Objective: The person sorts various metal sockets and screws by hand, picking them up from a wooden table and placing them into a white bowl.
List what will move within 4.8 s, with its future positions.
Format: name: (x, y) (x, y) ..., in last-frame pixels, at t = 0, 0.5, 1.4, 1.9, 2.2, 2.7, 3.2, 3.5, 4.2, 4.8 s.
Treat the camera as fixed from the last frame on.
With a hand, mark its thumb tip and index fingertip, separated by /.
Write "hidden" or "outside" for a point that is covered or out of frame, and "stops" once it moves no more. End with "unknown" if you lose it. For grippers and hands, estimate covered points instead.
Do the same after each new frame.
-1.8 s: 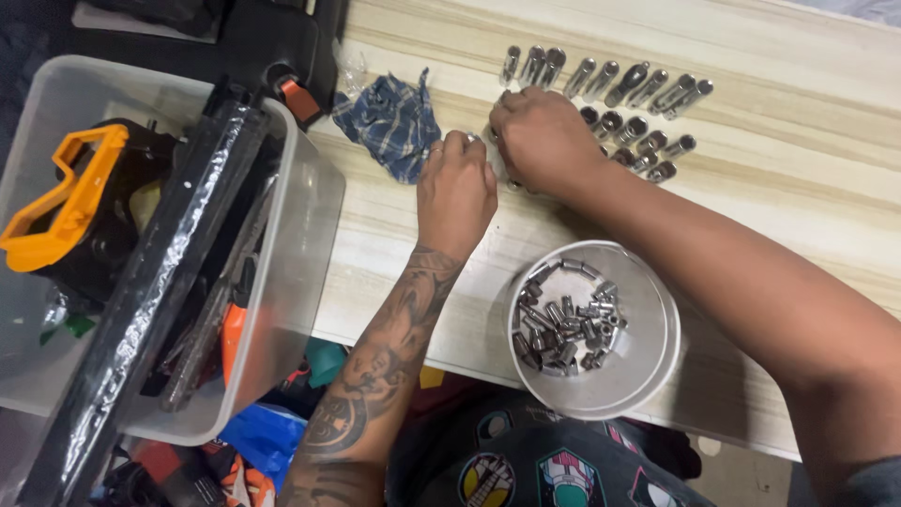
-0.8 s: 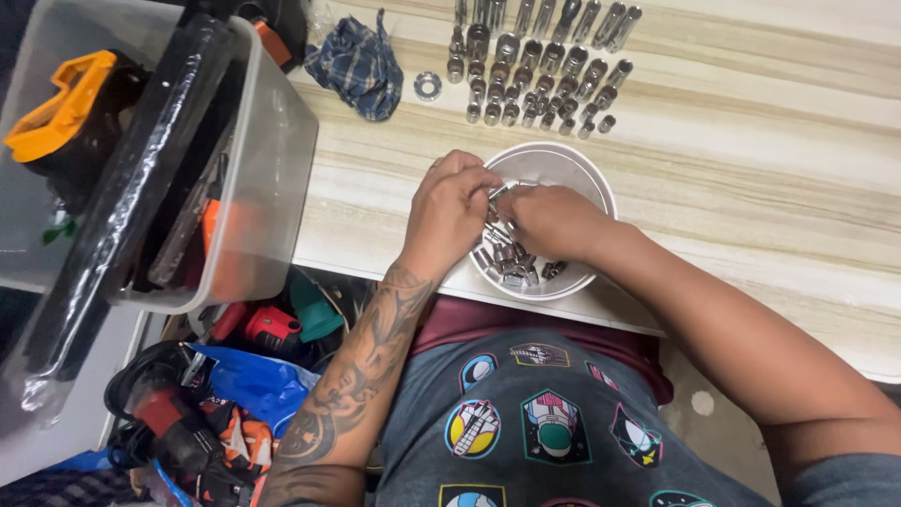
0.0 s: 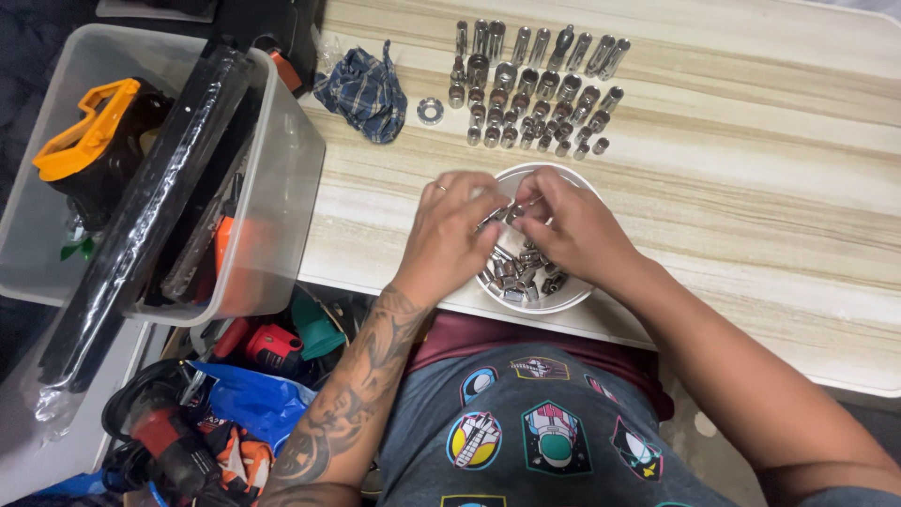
small chrome socket: (512, 213) (508, 200) (462, 117) (455, 104) (455, 106) stops
left hand: (495, 229)/(505, 204) (501, 213)/(502, 185) (463, 123)/(455, 106) (451, 108)/(447, 91) (451, 109)/(447, 94) (452, 109)/(447, 89) (482, 178)/(490, 164) (499, 198)/(511, 183) (497, 211)/(511, 196) (498, 215)/(511, 200)
right hand: (518, 223)/(529, 200) (517, 206)/(513, 187) (479, 116)/(473, 107) (474, 114)/(462, 92) (468, 111)/(453, 97) (481, 113)/(465, 88) (532, 164)/(526, 156) (537, 235)/(517, 212) (525, 226)/(520, 204) (524, 232)/(520, 214)

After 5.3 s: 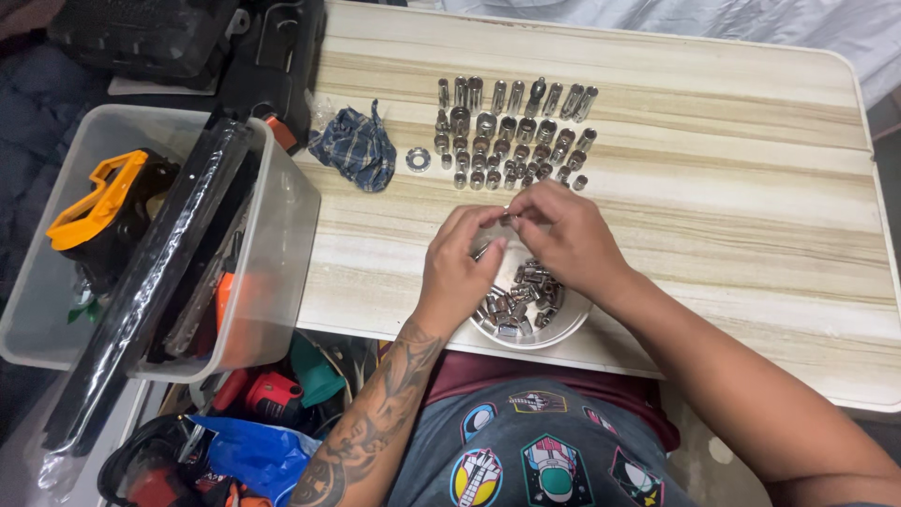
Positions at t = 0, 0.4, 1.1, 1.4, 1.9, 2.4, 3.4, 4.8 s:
small chrome socket: (505, 215) (481, 199) (455, 178) (457, 179) (453, 185) (453, 185) (453, 185) hidden
left hand: (499, 240)/(498, 211) (476, 206)/(472, 189) (450, 176)/(444, 161) (451, 178)/(447, 163) (451, 180)/(445, 162) (473, 238)/(485, 228) (479, 250)/(499, 241) (457, 201)/(451, 185)
right hand: (521, 223)/(517, 212) (489, 203)/(482, 180) (467, 169)/(459, 167) (475, 174)/(463, 170) (473, 167)/(466, 165) (514, 255)/(505, 251) (496, 306)/(502, 302) (485, 196)/(468, 187)

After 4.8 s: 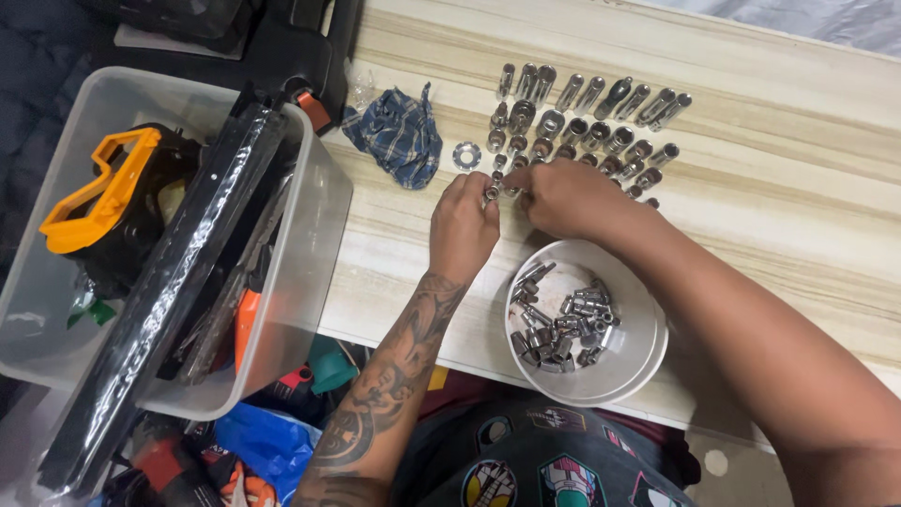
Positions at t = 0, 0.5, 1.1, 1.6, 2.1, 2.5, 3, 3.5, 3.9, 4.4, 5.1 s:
left hand: (494, 204)/(489, 186) (491, 196)/(489, 174) (515, 234)/(516, 218) (563, 319)/(581, 308) (577, 342)/(580, 331) (577, 362)/(581, 338) (586, 358)/(586, 348) (579, 340)/(578, 339) (588, 357)/(594, 353) (591, 350)/(594, 344) (516, 234)/(518, 216)
right hand: (528, 204)/(508, 188) (522, 203)/(495, 172) (563, 236)/(555, 223) (603, 300)/(590, 290) (626, 309)/(607, 298) (628, 308)/(610, 298) (630, 309)/(615, 299) (634, 304)/(615, 293) (635, 298)/(614, 289) (630, 295)/(620, 281) (541, 235)/(524, 220)

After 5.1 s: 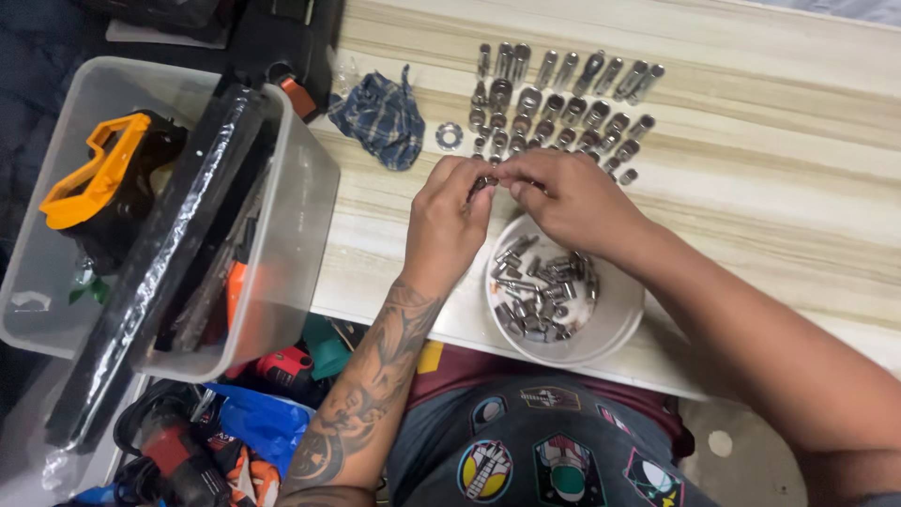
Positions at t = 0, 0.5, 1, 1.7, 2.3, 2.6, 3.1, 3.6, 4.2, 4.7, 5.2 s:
small chrome socket: (486, 182) (471, 156) (471, 154) (464, 167) stops
small chrome socket: hidden hidden hidden hidden hidden hidden hidden (494, 209) (466, 182) (465, 181) (465, 192)
left hand: (490, 187)/(490, 166) (468, 163)/(468, 143) (469, 163)/(469, 140) (515, 265)/(533, 257) (517, 269)/(534, 261) (516, 271)/(533, 262) (518, 265)/(537, 244) (494, 224)/(494, 192) (468, 194)/(462, 176) (469, 195)/(460, 173) (512, 240)/(518, 222)
right hand: (515, 187)/(499, 174) (502, 177)/(479, 156) (505, 170)/(486, 145) (546, 295)/(536, 288) (531, 342)/(531, 323) (521, 335)/(528, 332) (548, 289)/(552, 279) (517, 213)/(508, 197) (496, 193)/(477, 188) (499, 191)/(484, 184) (549, 222)/(539, 204)

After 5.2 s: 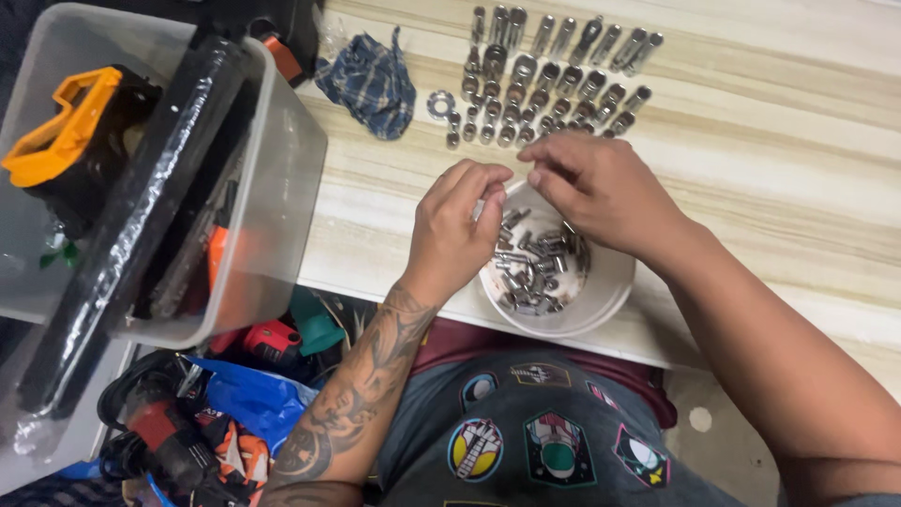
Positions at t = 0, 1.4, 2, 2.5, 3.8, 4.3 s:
small chrome socket: hidden hidden (506, 185) (459, 145) (462, 154) (462, 154)
left hand: (497, 195)/(503, 176) (534, 246)/(532, 243) (512, 197)/(509, 171) (463, 158)/(459, 136) (485, 200)/(494, 184) (503, 250)/(521, 238)
right hand: (537, 176)/(527, 157) (543, 249)/(554, 238) (522, 184)/(520, 176) (502, 148)/(481, 143) (523, 200)/(525, 197) (549, 285)/(521, 262)

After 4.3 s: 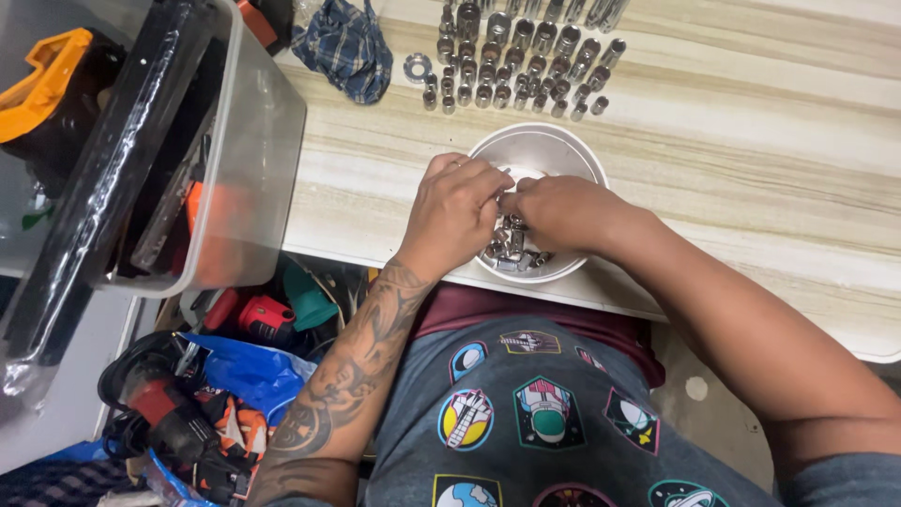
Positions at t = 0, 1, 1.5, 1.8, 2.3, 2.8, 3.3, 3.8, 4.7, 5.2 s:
small chrome socket: hidden hidden (509, 212) (501, 156) (471, 95) (469, 99) (469, 106) (470, 115) stops
left hand: (488, 197)/(506, 185) (501, 219)/(518, 205) (495, 210)/(514, 187) (497, 168)/(500, 131) (471, 108)/(466, 85) (472, 114)/(467, 95) (478, 124)/(477, 103) (488, 193)/(515, 174) (507, 213)/(529, 200) (508, 163)/(513, 131)
right hand: (538, 238)/(509, 216) (534, 251)/(542, 251) (530, 240)/(531, 231) (514, 166)/(519, 145) (491, 96)/(481, 91) (498, 119)/(483, 115) (517, 90)/(504, 73) (545, 211)/(529, 201) (521, 262)/(528, 247) (527, 155)/(530, 136)

